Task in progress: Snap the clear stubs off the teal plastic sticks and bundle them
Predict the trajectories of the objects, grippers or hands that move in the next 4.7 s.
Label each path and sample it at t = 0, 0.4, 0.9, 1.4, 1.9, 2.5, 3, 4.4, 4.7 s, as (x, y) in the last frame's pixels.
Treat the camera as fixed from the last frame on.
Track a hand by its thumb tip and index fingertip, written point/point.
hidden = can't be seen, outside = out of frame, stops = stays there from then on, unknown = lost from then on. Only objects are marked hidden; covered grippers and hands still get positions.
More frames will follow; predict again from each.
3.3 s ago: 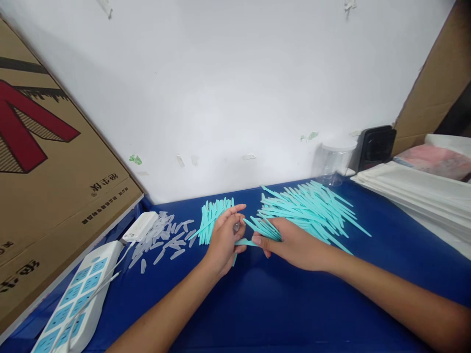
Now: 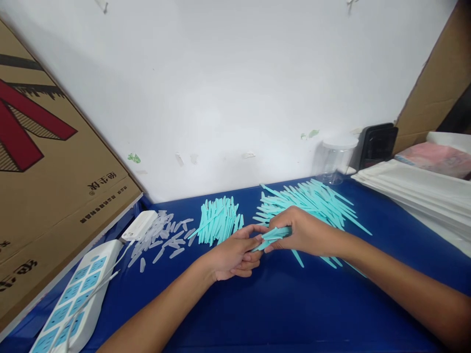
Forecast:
bunch of teal plastic sticks: (274, 235) (287, 202) (294, 187) (288, 197) (277, 217) (274, 222) (275, 221) (287, 198) (300, 197)
handful of clear plastic stubs: hidden (238, 235) (241, 228) (239, 221) (241, 217) (242, 218) (243, 220) (232, 210) (227, 225)
left hand: (267, 236)/(267, 239) (250, 219)/(252, 228) (254, 220)/(261, 220) (253, 216)/(252, 224) (248, 213)/(247, 211) (250, 212)/(251, 209) (251, 214)/(253, 223) (238, 204)/(243, 213) (230, 207)/(241, 213)
right hand: (266, 252)/(282, 249) (276, 208)/(283, 214) (286, 189)/(291, 196) (276, 199)/(285, 212) (268, 221)/(275, 225) (269, 225)/(276, 226) (271, 227)/(277, 229) (277, 201)/(292, 218) (294, 202)/(299, 193)

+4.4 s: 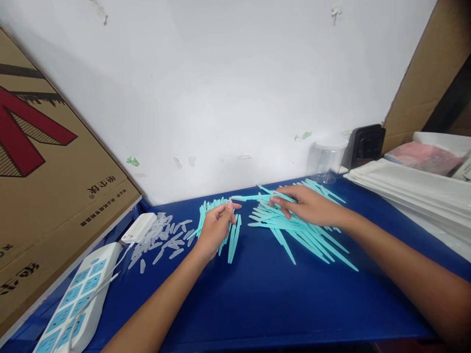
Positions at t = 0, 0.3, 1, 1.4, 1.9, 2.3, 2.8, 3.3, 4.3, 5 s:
bunch of teal plastic sticks: (281, 197) (295, 196) (279, 188) (269, 204) (260, 215) (259, 218) (269, 216) (269, 217) (271, 220) (273, 208)
handful of clear plastic stubs: (230, 210) (225, 225) (234, 227) (234, 226) (235, 225) (235, 227) (237, 236) (238, 236) (243, 238) (241, 224)
left hand: (235, 204)/(240, 213) (227, 207)/(238, 213) (244, 219)/(246, 210) (240, 208)/(249, 216) (236, 205)/(248, 214) (233, 204)/(251, 218) (236, 208)/(259, 230) (244, 214)/(264, 244) (247, 216)/(264, 236) (246, 216)/(247, 234)
right hand: (272, 200)/(286, 217) (289, 201)/(294, 193) (281, 196)/(284, 203) (266, 208)/(279, 219) (263, 220)/(278, 232) (262, 221)/(275, 230) (260, 223)/(274, 225) (262, 227)/(273, 225) (260, 233)/(280, 227) (262, 221)/(288, 215)

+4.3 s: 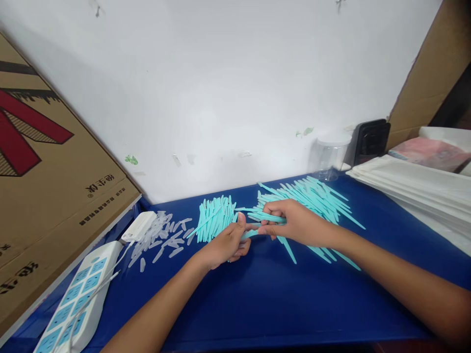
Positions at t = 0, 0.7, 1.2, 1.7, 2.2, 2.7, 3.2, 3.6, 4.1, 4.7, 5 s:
bunch of teal plastic sticks: (271, 219) (274, 206) (273, 206) (285, 193) (286, 183) (277, 198) (273, 206) (272, 207) (273, 203) (269, 213) (267, 217)
handful of clear plastic stubs: (242, 237) (240, 223) (241, 220) (232, 225) (232, 221) (239, 220) (236, 216) (235, 211) (235, 211) (240, 216) (244, 222)
left hand: (247, 215)/(264, 234) (246, 214)/(247, 233) (244, 212)/(249, 227) (241, 220)/(245, 214) (246, 213)/(249, 219) (247, 217)/(254, 216) (242, 208)/(238, 218) (239, 206)/(240, 212) (242, 209)/(242, 206) (248, 217)/(246, 212) (253, 222)/(250, 218)
right hand: (260, 232)/(280, 225) (262, 220)/(288, 213) (262, 215)/(288, 213) (279, 196)/(287, 199) (287, 186)/(290, 196) (269, 202)/(274, 209) (265, 213)/(272, 217) (265, 215)/(273, 222) (265, 209)/(278, 222) (265, 222)/(277, 232) (261, 225)/(270, 236)

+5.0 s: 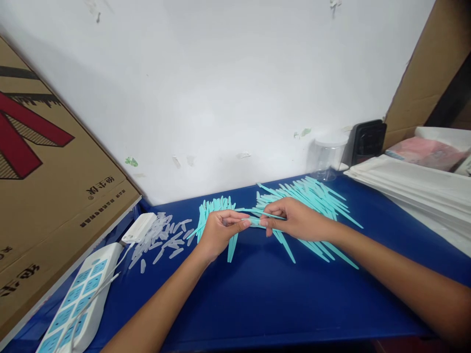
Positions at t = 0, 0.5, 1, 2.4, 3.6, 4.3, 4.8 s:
bunch of teal plastic sticks: (266, 217) (278, 200) (280, 185) (257, 237) (256, 238) (255, 234) (285, 196)
handful of clear plastic stubs: (244, 223) (235, 217) (231, 223) (238, 233) (238, 234) (237, 230) (227, 218)
left hand: (252, 223)/(249, 218) (242, 212)/(246, 212) (241, 220)/(244, 209) (241, 211)/(245, 210) (243, 212)/(248, 212) (234, 206)/(242, 211) (231, 205)/(236, 202)
right hand: (260, 225)/(269, 236) (270, 202)/(278, 216) (278, 188)/(289, 200) (260, 238)/(256, 243) (260, 239)/(254, 241) (259, 232)/(256, 235) (283, 197)/(279, 199)

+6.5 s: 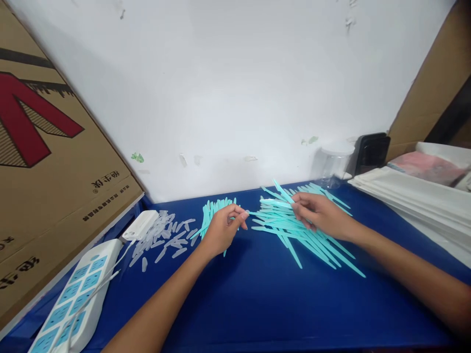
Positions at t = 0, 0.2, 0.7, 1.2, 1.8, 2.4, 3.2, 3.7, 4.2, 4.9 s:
bunch of teal plastic sticks: (287, 198) (286, 199) (286, 204) (287, 212) (287, 208) (286, 217) (298, 198) (310, 194) (300, 203) (290, 217)
handful of clear plastic stubs: (241, 215) (242, 214) (251, 218) (256, 223) (255, 220) (259, 225) (243, 223) (251, 226) (255, 221) (259, 224)
left hand: (247, 211)/(246, 218) (247, 211)/(252, 215) (256, 216)/(254, 222) (261, 221)/(259, 230) (258, 218)/(257, 227) (264, 222)/(262, 233) (249, 222)/(254, 214) (262, 224)/(257, 210) (262, 223)/(260, 216) (261, 223)/(261, 221)
right hand: (290, 205)/(299, 214) (291, 207)/(301, 217) (292, 211)/(298, 219) (289, 219)/(295, 226) (293, 215)/(300, 222) (289, 222)/(295, 231) (299, 203)/(304, 214) (309, 195)/(306, 196) (297, 201)/(294, 211) (294, 217)/(295, 225)

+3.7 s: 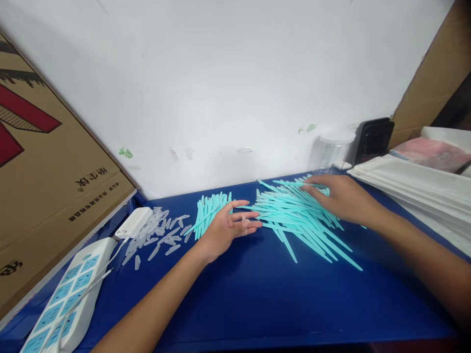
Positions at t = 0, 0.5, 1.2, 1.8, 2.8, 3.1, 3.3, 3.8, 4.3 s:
bunch of teal plastic sticks: (306, 186) (295, 197) (284, 212) (305, 192) hidden hidden hidden hidden hidden
bunch of teal plastic sticks: hidden hidden hidden hidden (223, 224) (225, 224) (228, 225) (246, 208) (276, 191)
left hand: (254, 220)/(251, 204) (255, 218)/(254, 211) (255, 218)/(255, 216) (213, 197)/(209, 199) (186, 195)/(179, 202) (186, 194)/(180, 199) (187, 194)/(181, 200) (184, 194)/(179, 199) (187, 239)/(185, 227)
right hand: (305, 187)/(302, 189) (292, 195)/(289, 205) (288, 211)/(290, 219) (302, 190)/(302, 196) (220, 220)/(230, 231) (218, 221)/(229, 220) (222, 223)/(226, 216) (238, 205)/(237, 210) (271, 195)/(277, 203)

